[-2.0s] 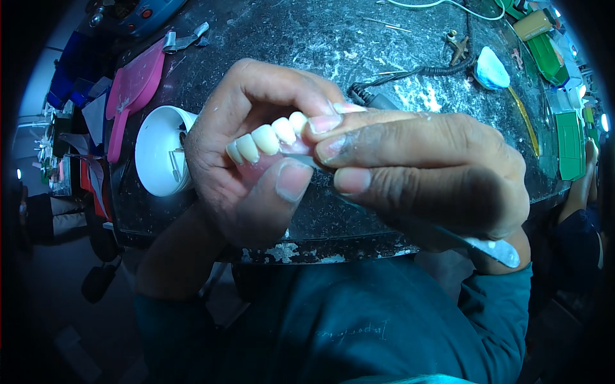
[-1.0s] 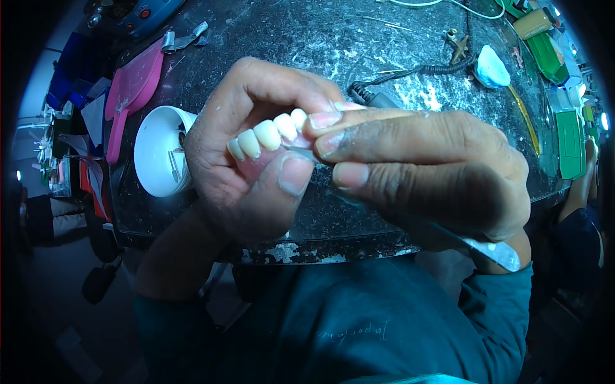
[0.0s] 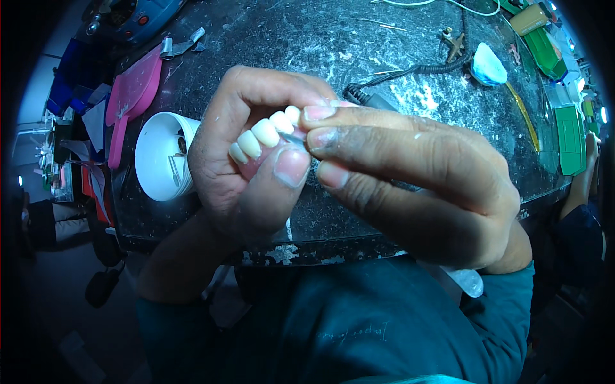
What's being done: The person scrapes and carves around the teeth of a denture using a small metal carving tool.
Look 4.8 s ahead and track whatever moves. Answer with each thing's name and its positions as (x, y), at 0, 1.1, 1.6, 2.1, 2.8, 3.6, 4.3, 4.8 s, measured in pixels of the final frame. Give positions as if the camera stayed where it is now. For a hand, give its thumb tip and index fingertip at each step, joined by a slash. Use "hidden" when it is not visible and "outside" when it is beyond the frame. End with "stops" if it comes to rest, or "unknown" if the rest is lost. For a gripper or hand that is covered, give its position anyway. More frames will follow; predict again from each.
denture with pink gums and white teeth: (266, 142) (271, 137) (266, 133) (274, 124) (281, 120) (264, 137) (269, 152) (266, 154)
metal carving tool (scalpel): (382, 207) (382, 201) (367, 204) (371, 201) (404, 181) (370, 225) (368, 216) (372, 211)
left hand: (289, 169)/(305, 98) (289, 173)/(312, 89) (291, 162)/(309, 86) (302, 136)/(312, 80) (298, 127)/(301, 65) (246, 46)/(267, 99) (271, 64)/(278, 122) (275, 64)/(279, 122)
right hand: (329, 185)/(330, 165) (333, 177)/(330, 161) (329, 163)/(331, 154) (328, 163)/(335, 142) (358, 148)/(358, 128) (330, 220)/(333, 216) (337, 213)/(331, 208) (335, 209)/(328, 201)

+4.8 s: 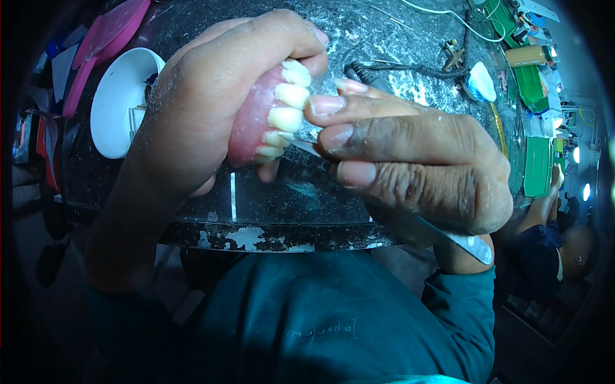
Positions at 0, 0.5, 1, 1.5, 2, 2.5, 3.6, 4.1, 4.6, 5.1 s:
denture with pink gums and white teeth: (269, 113) (271, 115) (269, 113) (265, 115) (267, 113) (266, 116) (273, 92) (291, 39) (311, 45) (304, 44)
metal carving tool (scalpel): (392, 199) (390, 196) (400, 196) (400, 191) (400, 187) (384, 183) (477, 173) (465, 145) (431, 173) (426, 168)
left hand: (311, 13)/(297, 78) (293, 33)/(298, 85) (295, 33)/(313, 91) (294, 44)/(305, 90) (293, 49)/(304, 91) (291, 59)/(316, 86) outside/(294, 42) outside (328, 100)/outside (318, 93)/outside
right hand: (343, 192)/(345, 180) (344, 179)/(332, 162) (342, 176)/(338, 172) (343, 186)/(343, 168) (341, 172)/(330, 154) (343, 166)/(347, 160) (473, 179)/(393, 90) (413, 128)/(456, 77) (356, 154)/(449, 128) (355, 138)/(441, 114)

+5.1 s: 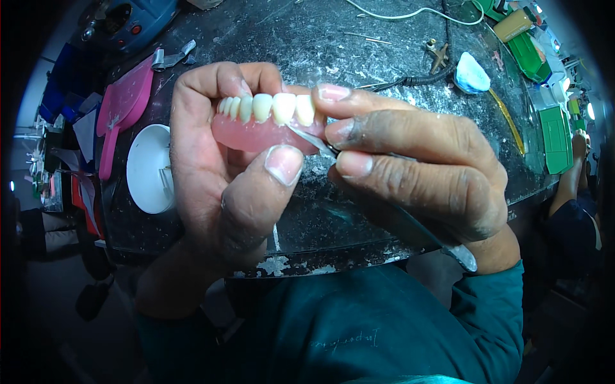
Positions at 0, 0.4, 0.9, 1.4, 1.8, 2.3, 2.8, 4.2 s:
denture with pink gums and white teeth: (267, 122) (270, 120) (271, 120) (272, 118) (278, 114) (280, 113) (279, 114) (283, 101)
metal carving tool (scalpel): (382, 195) (390, 191) (394, 189) (388, 189) (388, 189) (389, 189) (398, 183) (423, 167)
left hand: (278, 163)/(251, 75) (290, 171)/(260, 72) (292, 160)/(256, 72) (296, 166)/(254, 71) (307, 156)/(256, 68) (310, 154)/(261, 70) (300, 140)/(261, 72) (297, 127)/(267, 58)
right hand: (331, 179)/(368, 154) (336, 174)/(377, 154) (339, 172)/(381, 149) (327, 178)/(370, 143) (336, 169)/(375, 141) (341, 167)/(366, 140) (346, 155)/(380, 132) (365, 136)/(391, 105)

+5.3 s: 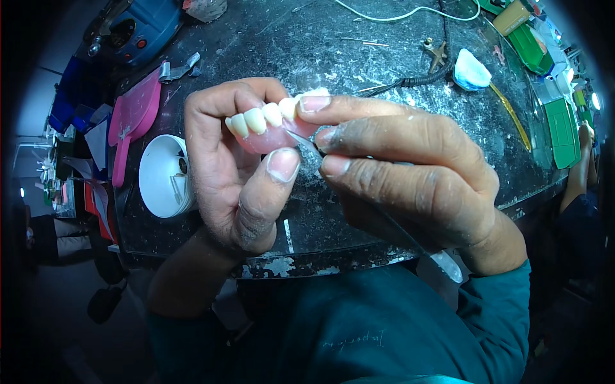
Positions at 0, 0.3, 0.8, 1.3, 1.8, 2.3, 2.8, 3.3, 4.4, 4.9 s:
denture with pink gums and white teeth: (272, 125) (270, 131) (265, 134) (264, 136) (265, 130) (268, 128) (281, 134) (291, 120) (287, 122) (287, 126)
metal carving tool (scalpel): (375, 204) (375, 208) (373, 205) (374, 206) (375, 200) (375, 201) (389, 191) (379, 198) (372, 202) (377, 203)
left hand: (285, 172)/(261, 97) (283, 181)/(259, 103) (287, 163)/(255, 92) (290, 170)/(254, 99) (293, 159)/(261, 95) (289, 152)/(271, 104) (310, 161)/(270, 103) (304, 162)/(274, 54) (280, 155)/(293, 68) (312, 159)/(295, 75)
right hand: (320, 180)/(343, 162) (318, 187)/(342, 170) (313, 185)/(337, 170) (311, 187)/(341, 167) (313, 180)/(326, 159) (321, 175)/(321, 154) (328, 168)/(354, 147) (335, 189)/(352, 164) (328, 184)/(333, 167) (327, 189)/(330, 177)

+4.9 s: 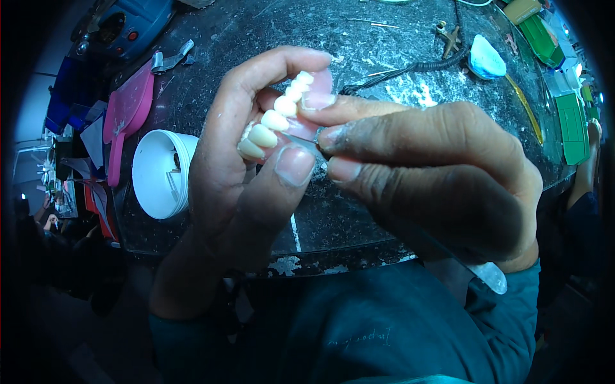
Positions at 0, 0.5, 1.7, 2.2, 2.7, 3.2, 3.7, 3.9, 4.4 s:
denture with pink gums and white teeth: (288, 115) (291, 119) (297, 126) (294, 128) (292, 123) (296, 125) (295, 127) (293, 128) (298, 123)
metal carving tool (scalpel): (395, 207) (401, 209) (407, 216) (405, 222) (401, 215) (407, 216) (408, 214) (408, 214) (399, 213)
left hand: (320, 159)/(297, 56) (318, 163)/(311, 62) (323, 167)/(322, 78) (322, 163)/(327, 83) (290, 174)/(311, 58) (296, 174)/(316, 63) (290, 177)/(318, 67) (287, 179)/(318, 67) (309, 166)/(325, 70)
right hand: (336, 188)/(341, 178) (332, 189)/(350, 185) (340, 181)/(354, 165) (340, 175)/(356, 139) (356, 182)/(376, 175) (350, 187)/(363, 170) (352, 186)/(364, 177) (352, 178)/(358, 164) (359, 183)/(357, 176)

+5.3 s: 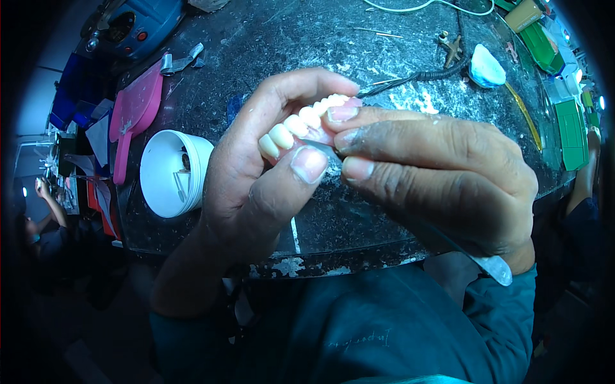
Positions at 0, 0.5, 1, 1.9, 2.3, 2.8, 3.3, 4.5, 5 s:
denture with pink gums and white teeth: (304, 128) (301, 123) (304, 130) (302, 126) (300, 131) (284, 139) (302, 117) (303, 127) (301, 135)
metal carving tool (scalpel): (406, 207) (394, 205) (411, 196) (392, 208) (404, 197) (409, 204) (398, 207) (396, 204) (413, 197)
left hand: (326, 163)/(335, 81) (313, 150)/(341, 86) (314, 157)/(337, 83) (315, 154)/(333, 79) (307, 153)/(335, 83) (224, 101)/(334, 87) (283, 164)/(321, 55) (314, 158)/(336, 82) (318, 165)/(339, 72)
right hand: (355, 180)/(359, 164) (357, 177)/(353, 168) (363, 180)/(372, 158) (352, 174)/(352, 169) (363, 170)/(368, 163) (362, 188)/(386, 173) (350, 182)/(362, 166) (353, 173)/(356, 171) (366, 180)/(377, 173)

